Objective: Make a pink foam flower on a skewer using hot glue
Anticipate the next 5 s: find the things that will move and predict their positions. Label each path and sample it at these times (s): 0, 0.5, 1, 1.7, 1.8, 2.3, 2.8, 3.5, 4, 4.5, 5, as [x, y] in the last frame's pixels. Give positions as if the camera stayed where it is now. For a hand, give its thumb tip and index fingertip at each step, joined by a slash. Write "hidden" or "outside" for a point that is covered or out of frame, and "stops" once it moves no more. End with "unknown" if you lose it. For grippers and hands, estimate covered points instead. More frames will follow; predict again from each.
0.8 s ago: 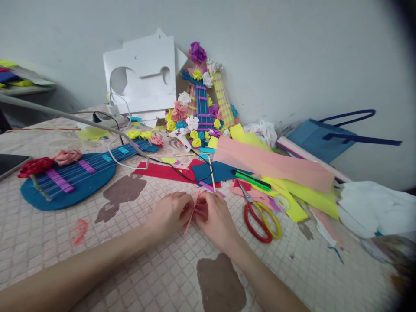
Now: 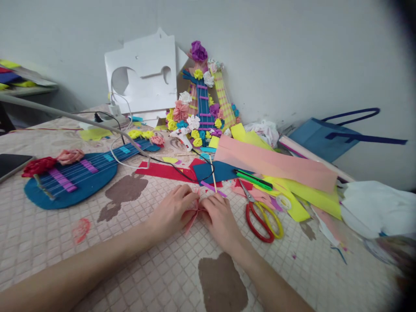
left hand: [192, 209]/[201, 203] [192, 210]/[196, 207] [195, 209]/[191, 215] [195, 207]/[192, 213] [194, 207]/[192, 212] [192, 207]/[191, 213] [193, 207]/[190, 211] [194, 209]/[192, 214] [191, 208]/[190, 211] [191, 210]/[193, 210] [194, 206]/[193, 213]

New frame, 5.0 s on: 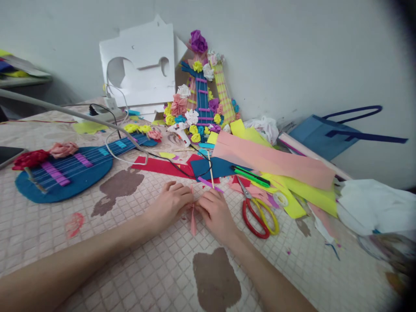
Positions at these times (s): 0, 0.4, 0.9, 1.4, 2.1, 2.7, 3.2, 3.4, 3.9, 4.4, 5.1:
wooden skewer: [211, 172] [211, 172] [211, 172] [211, 172] [211, 172] [214, 171] [216, 194] [216, 213] [219, 221] [220, 213] [211, 204]
left hand: [191, 202]/[189, 209] [188, 205]/[188, 206] [188, 205]/[190, 207] [189, 203]/[189, 207] [185, 207]/[189, 203] [185, 207]/[189, 205] [186, 205]/[188, 197] [184, 208]/[188, 198] [189, 228]/[195, 225] [185, 216]/[192, 205] [188, 204]/[188, 206]
right hand: [196, 205]/[196, 213] [201, 204]/[200, 209] [198, 209]/[199, 210] [198, 205]/[197, 209] [214, 166]/[213, 168] [214, 162]/[215, 165] [219, 197]/[212, 192] [214, 213]/[207, 214] [206, 223]/[201, 224] [207, 216]/[205, 210] [201, 205]/[204, 209]

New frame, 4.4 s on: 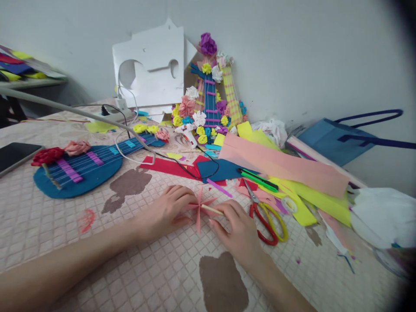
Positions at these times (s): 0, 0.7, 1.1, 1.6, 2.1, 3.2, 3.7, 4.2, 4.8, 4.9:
wooden skewer: [229, 217] [219, 207] [217, 208] [218, 209] [219, 217] [225, 224] stops
left hand: [192, 218]/[199, 207] [195, 206]/[194, 207] [196, 206]/[194, 210] [193, 210]/[197, 209] [191, 210]/[197, 202] [196, 224]/[198, 227] stops
right hand: [214, 219]/[212, 212] [208, 207]/[211, 211] [206, 210]/[206, 212] [209, 209]/[206, 212] [213, 218]/[204, 213] [206, 224]/[203, 226] [206, 228]/[203, 229] stops

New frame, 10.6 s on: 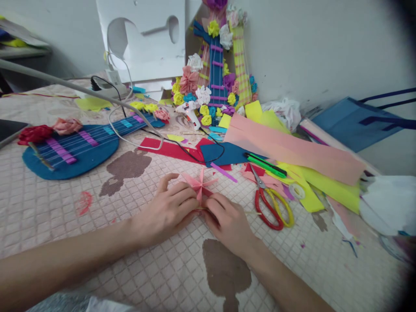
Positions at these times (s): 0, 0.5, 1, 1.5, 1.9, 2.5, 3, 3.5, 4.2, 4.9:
pink paper flower: [201, 187] [201, 188] [201, 189] [201, 189] [201, 189] [202, 190] [200, 192] [200, 194] [199, 197] [198, 200]
left hand: [197, 208]/[198, 210] [197, 207]/[197, 212] [198, 207]/[198, 210] [198, 210]/[200, 216] [197, 206]/[199, 211] [196, 206]/[199, 208] [196, 205]/[197, 208] [196, 204]/[194, 209] [198, 204]/[195, 206] [195, 200]/[192, 204]

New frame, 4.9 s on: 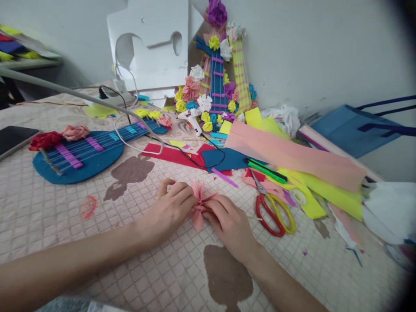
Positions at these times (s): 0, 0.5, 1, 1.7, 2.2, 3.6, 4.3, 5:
pink paper flower: [200, 205] [200, 205] [201, 205] [201, 206] [201, 207] [201, 208] [192, 208] [170, 211]
wooden skewer: [229, 215] [228, 215] [228, 215] [229, 214] [230, 212] [234, 217] [254, 208] [232, 198]
left hand: [196, 205]/[193, 209] [194, 204]/[193, 210] [195, 205]/[193, 211] [195, 205]/[192, 213] [198, 207]/[193, 215] [198, 209]/[194, 214] [182, 206]/[189, 211] [157, 216]/[169, 216]
right hand: [206, 210]/[204, 211] [206, 210]/[204, 211] [206, 210]/[205, 212] [208, 210]/[203, 214] [207, 212]/[205, 214] [221, 215]/[220, 220] [235, 196]/[233, 198] [208, 141]/[209, 141]

